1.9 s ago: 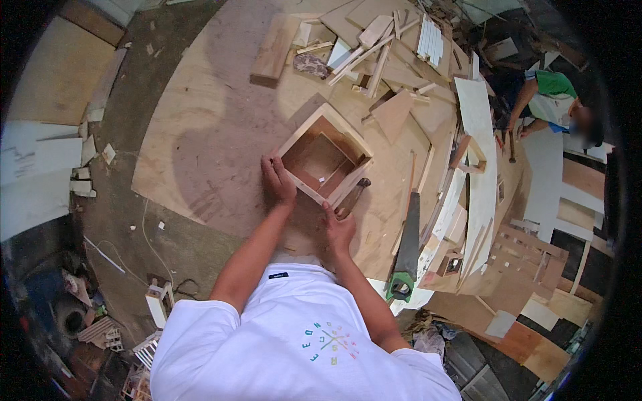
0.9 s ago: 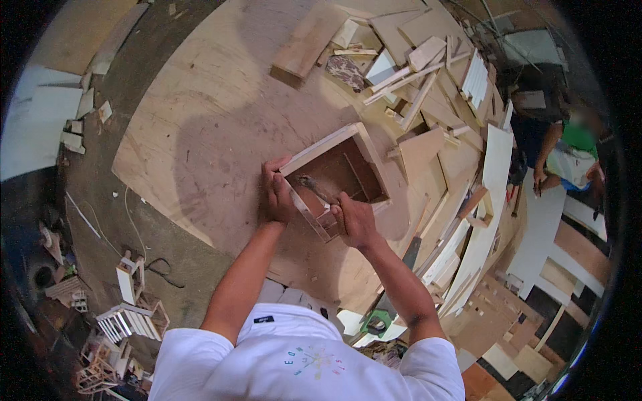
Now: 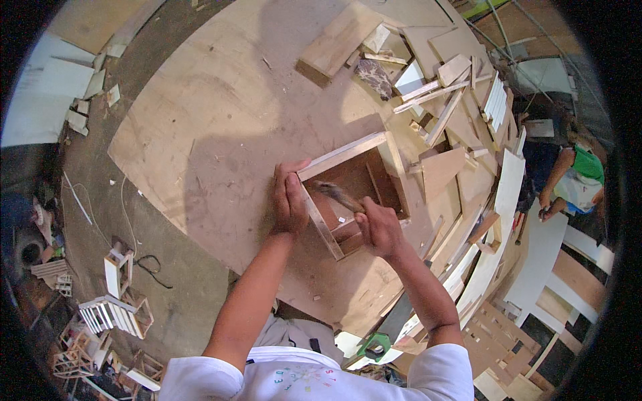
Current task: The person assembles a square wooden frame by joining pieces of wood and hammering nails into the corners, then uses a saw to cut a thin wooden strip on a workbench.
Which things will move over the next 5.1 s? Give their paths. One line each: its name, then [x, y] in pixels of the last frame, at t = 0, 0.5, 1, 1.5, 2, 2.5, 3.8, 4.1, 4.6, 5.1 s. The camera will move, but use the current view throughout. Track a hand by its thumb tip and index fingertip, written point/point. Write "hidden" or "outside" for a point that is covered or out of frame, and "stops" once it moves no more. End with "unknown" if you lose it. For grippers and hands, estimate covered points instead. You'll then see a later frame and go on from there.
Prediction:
hammer with wooden handle: [339, 196] [327, 196] [334, 197] [341, 197] [333, 198] [335, 194] [396, 147] [422, 186] [429, 184] [452, 193]
L-shaped wooden frame half: [380, 142] [380, 142] [379, 143] [379, 142] [381, 142] [377, 141] [376, 145] [398, 172] [400, 166] [394, 160]
L-shaped wooden frame half: [340, 249] [340, 248] [340, 249] [341, 248] [343, 250] [340, 248] [333, 253] [322, 264] [330, 271] [332, 275]
left hand: [289, 174]/[303, 164] [289, 174]/[303, 164] [288, 172]/[303, 163] [287, 171]/[302, 162] [288, 172]/[303, 163] [288, 172]/[303, 162] [291, 174]/[285, 156] [309, 204]/[295, 181] [295, 212]/[285, 200] [280, 208]/[273, 202]
right hand: [350, 213]/[360, 210] [346, 214]/[356, 211] [350, 212]/[358, 211] [350, 215]/[360, 211] [350, 213]/[359, 210] [350, 212]/[359, 209] [385, 178]/[397, 176] [400, 209]/[408, 204] [404, 200]/[414, 194] [422, 197]/[425, 193]

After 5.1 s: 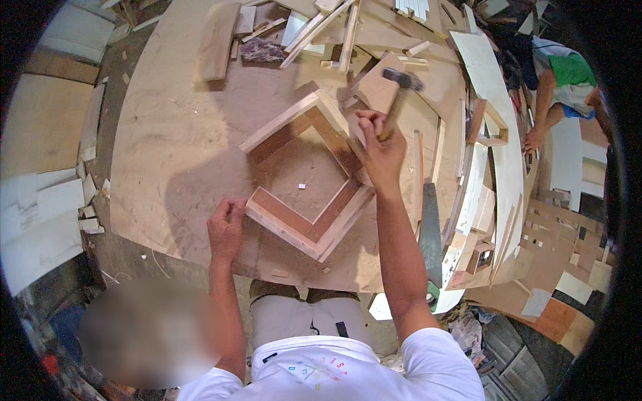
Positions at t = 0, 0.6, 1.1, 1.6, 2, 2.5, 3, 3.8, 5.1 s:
hammer with wooden handle: [395, 100] [392, 220] [337, 188] [260, 134] [274, 154] [241, 247] [224, 238] [224, 242] [222, 235]
L-shaped wooden frame half: [314, 106] [309, 105] [209, 131] [172, 148] [189, 151] [191, 148] stops
left hand: [245, 204]/[241, 202] [266, 138]/[262, 117] [173, 173]/[179, 172] [156, 199]/[163, 196] [187, 199]/[181, 192] [194, 198]/[188, 173] [222, 187]/[220, 180] stops
right hand: [364, 122]/[368, 117] [361, 225]/[365, 238] [275, 180]/[289, 205] [193, 137]/[214, 169] [237, 167]/[246, 182] [228, 259]/[239, 251] [210, 251]/[232, 244] [204, 244]/[228, 246] [206, 246]/[229, 243]

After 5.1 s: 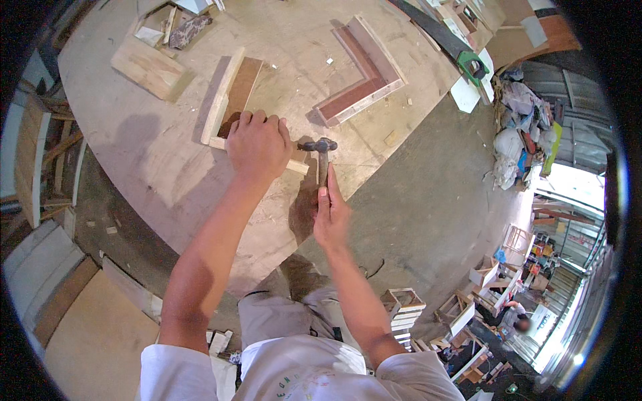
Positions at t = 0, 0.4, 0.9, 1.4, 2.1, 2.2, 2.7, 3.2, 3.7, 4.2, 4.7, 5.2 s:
hammer with wooden handle: [323, 165] [340, 165] [319, 164] [323, 160] [366, 188] [366, 203] [397, 203] [426, 123] [401, 66] [383, 63] [378, 51] [367, 74]
L-shaped wooden frame half: [219, 131] [220, 131] [220, 132] [218, 132] [218, 132] [225, 123] [232, 91] [273, 64] [288, 58] [293, 58] [298, 74] [295, 81]
L-shaped wooden frame half: [387, 82] [387, 82] [387, 82] [387, 82] [387, 82] [387, 82] [387, 82] [387, 82] [392, 84] [385, 88] [389, 73] [386, 68]
left hand: [281, 122]/[273, 127] [283, 122]/[273, 127] [284, 121]/[274, 126] [283, 121]/[272, 127] [281, 127]/[271, 115] [272, 134]/[246, 116] [260, 119]/[207, 105] [280, 88]/[251, 65] [305, 89]/[272, 62] [303, 56]/[292, 34] [293, 75]/[290, 53] [310, 131]/[296, 63]
right hand: [324, 188]/[334, 166] [333, 190]/[344, 166] [332, 192]/[334, 167] [333, 187]/[337, 163] [357, 214]/[370, 190] [360, 230]/[372, 206] [391, 224]/[402, 200] [426, 143]/[425, 130] [394, 83]/[400, 83] [385, 79]/[390, 75] [383, 80]/[380, 50] [385, 97]/[374, 56]

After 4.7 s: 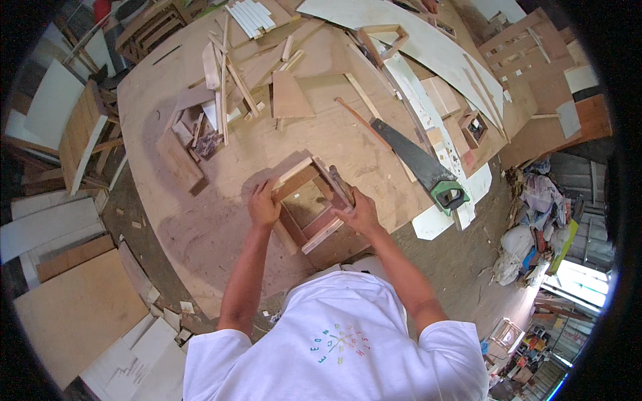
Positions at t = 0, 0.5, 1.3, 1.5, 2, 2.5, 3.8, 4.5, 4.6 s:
hammer with wooden handle: [342, 185] [325, 206] [319, 229] [320, 229] [319, 231] [319, 232] [316, 221] [316, 229] [316, 229]
L-shaped wooden frame half: [276, 195] [269, 205] [269, 210] [271, 210] [273, 207] [275, 208] [271, 208] [261, 215] [261, 215]
left hand: [273, 195]/[274, 178] [273, 240]/[271, 193] [276, 244]/[273, 228] [276, 242]/[273, 227] [283, 244]/[287, 200] [283, 244]/[287, 212] [279, 241]/[273, 227] [274, 244]/[268, 233] [274, 244]/[268, 232]
right hand: [337, 212]/[345, 184] [337, 225]/[334, 192] [335, 228]/[334, 212] [333, 226]/[336, 210] [333, 231]/[336, 212] [332, 221]/[337, 214] [331, 237]/[329, 216] [335, 235]/[334, 222] [335, 235]/[334, 222]

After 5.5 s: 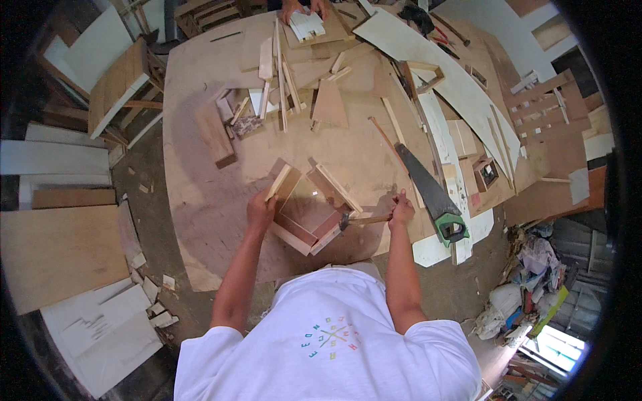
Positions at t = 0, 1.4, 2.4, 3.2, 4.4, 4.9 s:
hand saw with green handle: [429, 191] [429, 191] [429, 191] [464, 196] [557, 208] [561, 184]
L-shaped wooden frame half: [276, 207] [254, 225] [367, 241] [427, 218] [528, 182] [536, 164]
left hand: [275, 198]/[271, 187] [254, 222]/[250, 212] [383, 226]/[387, 209] [438, 212]/[430, 199] [534, 180]/[532, 174] [540, 160]/[538, 154]
right hand: [403, 189]/[395, 199] [317, 227]/[318, 214] [440, 258]/[448, 252] [478, 236]/[478, 237] [555, 233]/[553, 236] [562, 206]/[561, 209]

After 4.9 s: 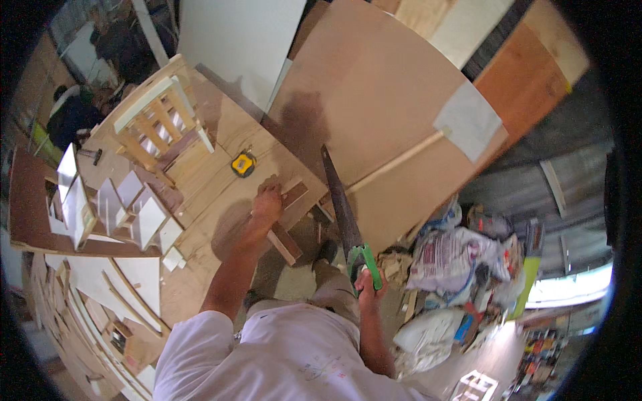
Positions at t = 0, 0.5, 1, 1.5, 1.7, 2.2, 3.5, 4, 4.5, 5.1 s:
hand saw with green handle: [346, 221] [334, 162] [327, 163] [326, 161] [325, 165] [319, 159] [318, 151] [324, 157] [310, 147] [314, 139]
L-shaped wooden frame half: [273, 215] [288, 185] [281, 189] [282, 189] [282, 190] [278, 191] [278, 193] [280, 191] [282, 191] [283, 199]
left hand: [285, 197]/[279, 186] [300, 167]/[293, 161] [306, 168]/[299, 159] [304, 171]/[297, 163] [300, 176]/[296, 163] [298, 175]/[296, 164] [302, 171]/[298, 163] [301, 171]/[298, 163] [304, 168]/[298, 165] [305, 177]/[299, 171]
right hand: [366, 271]/[366, 277] [364, 196]/[367, 200] [354, 191]/[361, 195] [354, 189]/[361, 193] [349, 197]/[350, 195] [345, 186]/[352, 190] [343, 172]/[346, 177] [349, 181]/[352, 184] [333, 169]/[335, 171] [333, 155]/[342, 163]

